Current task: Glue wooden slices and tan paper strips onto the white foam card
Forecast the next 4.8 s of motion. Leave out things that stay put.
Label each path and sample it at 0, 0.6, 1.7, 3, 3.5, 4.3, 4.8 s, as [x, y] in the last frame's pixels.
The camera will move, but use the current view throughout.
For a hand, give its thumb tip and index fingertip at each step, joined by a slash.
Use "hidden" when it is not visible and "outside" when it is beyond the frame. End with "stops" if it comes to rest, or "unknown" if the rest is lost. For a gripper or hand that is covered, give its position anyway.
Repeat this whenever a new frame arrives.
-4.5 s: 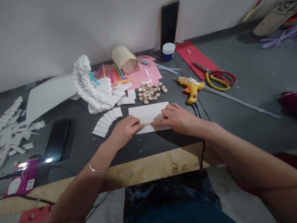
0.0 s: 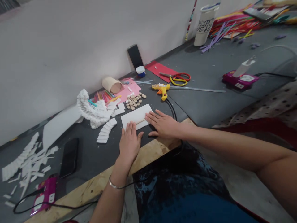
rolled tan paper strip: [141, 122] [138, 124] [140, 122] [140, 115] [143, 117] [144, 120] [143, 120]
left hand: [141, 132]/[136, 123] [133, 127]/[133, 127] [132, 126]/[134, 125] [137, 117]/[138, 121] [140, 118]/[141, 122] [142, 119]/[143, 123] [141, 119]/[141, 123]
right hand: [148, 135]/[144, 118] [148, 134]/[144, 119] [148, 120]/[147, 118] [143, 110]/[141, 113] [145, 113]/[148, 116] [145, 120]/[145, 121] [145, 120]/[143, 122]

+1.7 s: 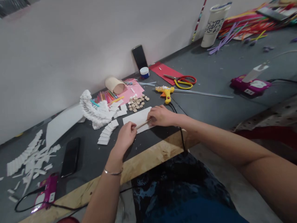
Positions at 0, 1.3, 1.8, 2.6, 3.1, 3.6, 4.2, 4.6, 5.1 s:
rolled tan paper strip: [142, 125] [143, 118] [146, 120] [147, 124] [145, 123] [143, 122] [142, 120] [143, 120] [145, 123]
left hand: [135, 129]/[137, 127] [140, 120]/[141, 124] [142, 122]/[144, 126] [145, 123]/[145, 126] [144, 123]/[143, 126] [141, 120]/[140, 122] [141, 119]/[141, 121] [141, 120]/[142, 122] [145, 122]/[143, 125]
right hand: [150, 124]/[149, 121] [146, 114]/[144, 116] [148, 117]/[151, 120] [148, 124]/[148, 124] [147, 123]/[146, 125] [147, 122]/[143, 123] [147, 120]/[141, 121] [147, 120]/[143, 120] [148, 123]/[146, 124]

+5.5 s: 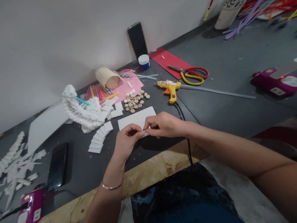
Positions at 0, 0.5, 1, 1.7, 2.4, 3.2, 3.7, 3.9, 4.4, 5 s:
left hand: [146, 132]/[141, 132] [144, 128]/[142, 127] [142, 126]/[141, 127] [144, 131]/[142, 133] [144, 131]/[142, 134] [142, 129]/[141, 131] stops
right hand: [148, 131]/[146, 132] [146, 127]/[145, 127] [147, 126]/[146, 125] [148, 130]/[147, 129] [147, 130]/[145, 129] [145, 129]/[145, 128] [145, 131]/[144, 130] [145, 129]/[146, 128] [146, 130]/[144, 130] [144, 130]/[146, 128]

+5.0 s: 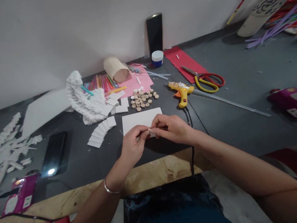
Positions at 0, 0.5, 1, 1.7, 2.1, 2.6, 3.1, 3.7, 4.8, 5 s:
left hand: [149, 130]/[151, 131] [153, 131]/[151, 129] [150, 127]/[151, 124] [150, 130]/[152, 127] [152, 130]/[151, 126] [153, 132]/[153, 130] [154, 133]/[152, 131] stops
right hand: [152, 131]/[154, 129] [152, 131]/[152, 130] [152, 128]/[152, 127] [151, 130]/[153, 132] [152, 130]/[151, 133] [151, 133]/[155, 134] [154, 134]/[154, 135] stops

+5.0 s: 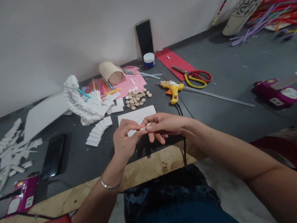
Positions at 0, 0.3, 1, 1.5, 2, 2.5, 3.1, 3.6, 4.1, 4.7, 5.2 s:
rolled tan paper strip: [143, 128] [144, 128] [145, 130] [143, 129] [143, 129] [143, 129] [144, 128] [143, 128] [143, 127] [144, 124] [140, 123]
left hand: [146, 130]/[144, 128] [147, 130]/[143, 127] [147, 132]/[145, 129] [147, 131]/[147, 127] [144, 129]/[144, 127] [148, 130]/[148, 127] [146, 129]/[145, 126] [146, 129]/[147, 127] [145, 128]/[144, 127] [145, 127]/[144, 123] [142, 125]/[137, 119]
right hand: [145, 129]/[144, 131] [143, 128]/[144, 130] [146, 130]/[146, 133] [143, 131]/[147, 130] [145, 127]/[147, 130] [143, 129]/[147, 130] [143, 127]/[145, 131] [143, 130]/[147, 128] [144, 126]/[150, 129] [142, 124]/[146, 124] [142, 126]/[144, 123]

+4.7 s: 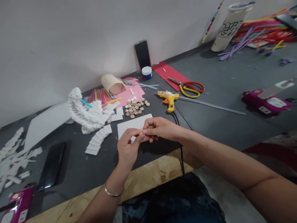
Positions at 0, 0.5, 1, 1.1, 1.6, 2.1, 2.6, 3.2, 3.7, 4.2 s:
rolled tan paper strip: [142, 133] [139, 131] [141, 132] [141, 133] [140, 131] [141, 131] [141, 131] [138, 131] stops
left hand: [144, 135]/[143, 131] [140, 133]/[136, 127] [140, 135]/[141, 131] [139, 134]/[142, 131] [141, 133]/[141, 130] [140, 132]/[141, 131] [141, 132]/[142, 132] [140, 131]/[140, 132] [138, 131]/[138, 133] [138, 134]/[138, 134]
right hand: [141, 132]/[145, 132] [141, 134]/[143, 131] [142, 132]/[143, 128] [142, 133]/[142, 129] [141, 132]/[142, 127] [143, 130]/[143, 125] [141, 133]/[142, 126] [140, 131]/[142, 124] [137, 130]/[139, 125] [141, 132]/[139, 129]

